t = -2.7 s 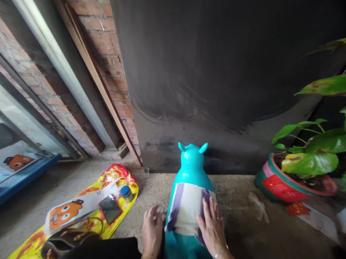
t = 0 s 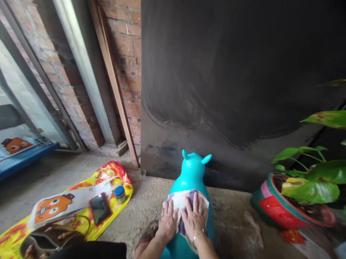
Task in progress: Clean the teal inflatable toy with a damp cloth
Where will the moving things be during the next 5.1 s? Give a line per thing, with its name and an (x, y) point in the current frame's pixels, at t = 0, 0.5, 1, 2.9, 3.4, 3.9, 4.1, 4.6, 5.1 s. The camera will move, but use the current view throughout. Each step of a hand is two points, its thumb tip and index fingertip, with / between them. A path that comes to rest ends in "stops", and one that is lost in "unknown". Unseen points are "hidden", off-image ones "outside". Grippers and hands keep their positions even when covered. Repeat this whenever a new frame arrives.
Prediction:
white and purple striped cloth: (184, 211) (185, 215) (184, 225) (186, 232) (191, 203) (190, 216) (190, 204) (189, 214) (188, 225)
left hand: (177, 215)/(176, 204) (176, 216)/(173, 204) (175, 228)/(171, 215) (176, 241)/(174, 222) (189, 206)/(186, 193) (189, 217)/(191, 204) (188, 207)/(188, 194) (184, 216)/(185, 202) (180, 227)/(179, 211)
right hand: (182, 211)/(186, 199) (183, 216)/(187, 203) (186, 242)/(189, 225) (190, 234)/(203, 227) (197, 191)/(204, 184) unknown

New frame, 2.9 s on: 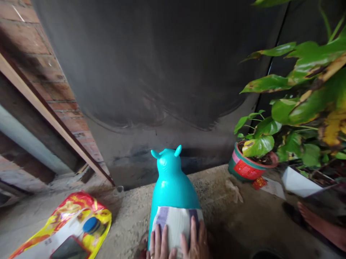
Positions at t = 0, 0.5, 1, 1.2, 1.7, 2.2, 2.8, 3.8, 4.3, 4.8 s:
white and purple striped cloth: (177, 229) (175, 199) (176, 213) (174, 200) (175, 210) (177, 222) (173, 221) (155, 208) (166, 224) (174, 227)
left hand: (169, 243)/(163, 226) (173, 203)/(168, 192) (175, 214)/(175, 200) (173, 205)/(171, 192) (171, 215)/(170, 200) (169, 228)/(166, 212) (166, 226)/(162, 212) unknown
right hand: (181, 229)/(191, 215) (179, 185)/(185, 175) unknown

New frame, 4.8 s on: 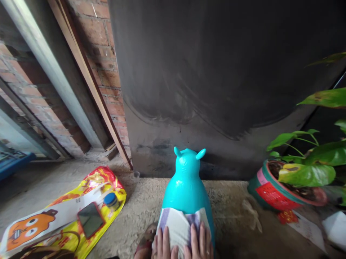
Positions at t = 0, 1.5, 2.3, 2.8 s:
white and purple striped cloth: (182, 229) (189, 220) (185, 208) (185, 220)
left hand: (170, 244)/(167, 229) (183, 223)/(184, 205) (180, 213)/(176, 199) (178, 221)/(175, 205)
right hand: (184, 238)/(190, 222) (201, 224)/(205, 214) (191, 203)/(199, 195) (187, 231)/(194, 216)

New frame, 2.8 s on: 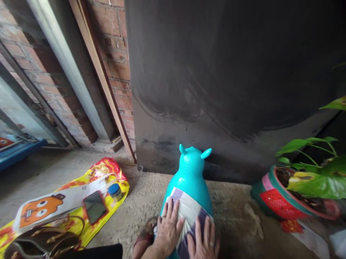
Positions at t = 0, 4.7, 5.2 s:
white and purple striped cloth: (187, 217) (185, 225) (182, 220)
left hand: (179, 218)/(177, 201) (179, 225)/(175, 208) (176, 231)/(172, 212)
right hand: (187, 228)/(195, 215) (217, 255)/(207, 229) (229, 238)/(221, 209)

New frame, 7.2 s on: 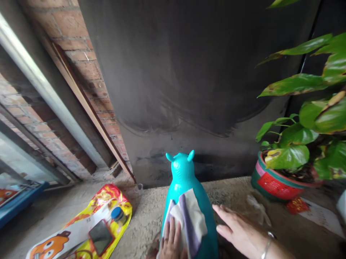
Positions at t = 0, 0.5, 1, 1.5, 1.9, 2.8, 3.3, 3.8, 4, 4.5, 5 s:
white and purple striped cloth: (184, 222) (185, 218) (185, 228) (189, 209) (188, 224) (193, 205) (186, 225) (184, 221) (182, 219) (181, 220) (179, 206)
left hand: (177, 248)/(178, 222) (193, 227)/(193, 206) (188, 255)/(195, 225) (198, 216)/(202, 200) (203, 244)/(210, 221) (215, 212)/(212, 199) (192, 246)/(194, 222) (192, 240)/(192, 215) (191, 217)/(188, 199) (187, 230)/(182, 211) (183, 210)/(179, 198)
right hand: (221, 227)/(214, 206) (225, 227)/(216, 205) (226, 228)/(217, 206) (228, 225)/(220, 205) (227, 226)/(218, 204) (231, 227)/(222, 207) (226, 228)/(218, 206) (224, 229)/(216, 209) (223, 228)/(215, 208) (224, 231)/(216, 209) (225, 230)/(217, 209)

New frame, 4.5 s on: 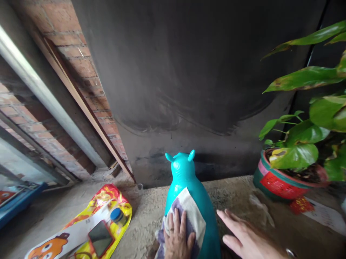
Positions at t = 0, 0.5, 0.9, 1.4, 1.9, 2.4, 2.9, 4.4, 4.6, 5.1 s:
white and purple striped cloth: (182, 222) (179, 207) (176, 213) (176, 223) (178, 216) (180, 209) (185, 220) (197, 212) (199, 201) (193, 215)
left hand: (188, 233)/(183, 212) (184, 212)/(179, 199) (180, 208)/(174, 197) (178, 230)/(174, 217) unknown
right hand: (228, 237)/(218, 212) (228, 236)/(219, 212) (226, 241)/(216, 215) (227, 237)/(218, 212) (226, 231)/(218, 209) (226, 233)/(218, 209) (229, 235)/(219, 210) (239, 238)/(224, 211) (241, 234)/(228, 210) (233, 235)/(222, 209)

